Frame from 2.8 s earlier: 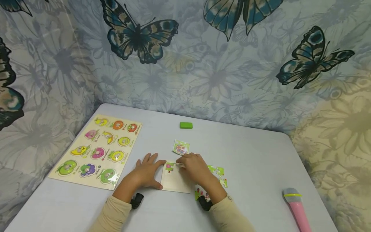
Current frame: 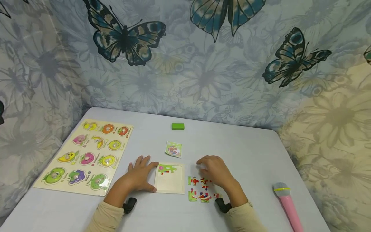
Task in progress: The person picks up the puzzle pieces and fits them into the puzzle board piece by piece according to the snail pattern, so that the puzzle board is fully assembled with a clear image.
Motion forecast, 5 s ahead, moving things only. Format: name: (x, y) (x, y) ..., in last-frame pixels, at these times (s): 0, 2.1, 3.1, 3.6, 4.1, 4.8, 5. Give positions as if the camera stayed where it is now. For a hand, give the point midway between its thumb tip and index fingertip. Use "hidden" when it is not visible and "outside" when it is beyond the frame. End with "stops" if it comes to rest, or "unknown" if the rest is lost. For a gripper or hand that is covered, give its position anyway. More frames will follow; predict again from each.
green edge puzzle piece with red shell patch: (193, 181) hidden (193, 180) (182, 177) (162, 175) stops
right hand: (203, 169) (184, 171) (198, 182) (187, 179) (168, 176) (173, 178) (187, 177)

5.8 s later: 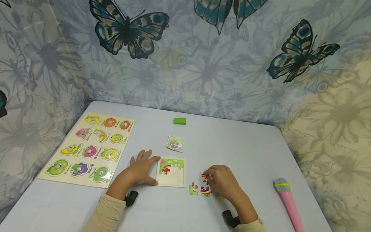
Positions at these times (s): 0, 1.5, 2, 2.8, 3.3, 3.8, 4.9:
red snail shell center puzzle piece: (206, 179) (172, 171) stops
green, white and red edge puzzle piece: (217, 176) (217, 176) (217, 176) (215, 176) (211, 173) (181, 171) (179, 171)
right hand: (212, 179) (178, 173) (196, 174) (222, 178) (217, 174) (190, 173) (194, 184)

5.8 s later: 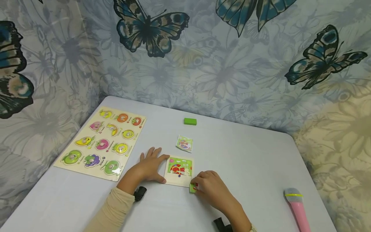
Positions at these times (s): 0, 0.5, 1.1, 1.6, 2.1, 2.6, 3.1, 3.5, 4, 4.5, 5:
green corner puzzle piece with snail tail: (193, 188) (172, 178) stops
red and purple striped puzzle piece: (215, 194) (215, 194) (215, 194) (215, 194) (215, 194) (215, 194) (214, 194) (213, 192) (183, 179) (179, 177) (179, 180)
right hand: (198, 190) (178, 180) (177, 179) (178, 182) (178, 181) (184, 184) (219, 197) (217, 195) (189, 182) (185, 181) (190, 184)

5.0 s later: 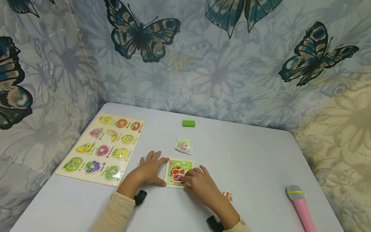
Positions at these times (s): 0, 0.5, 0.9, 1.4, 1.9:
green and red corner puzzle piece: (228, 196) (226, 192) (227, 196) (193, 183) (188, 181)
right hand: (189, 185) (227, 196) (232, 199) (201, 186) (193, 184)

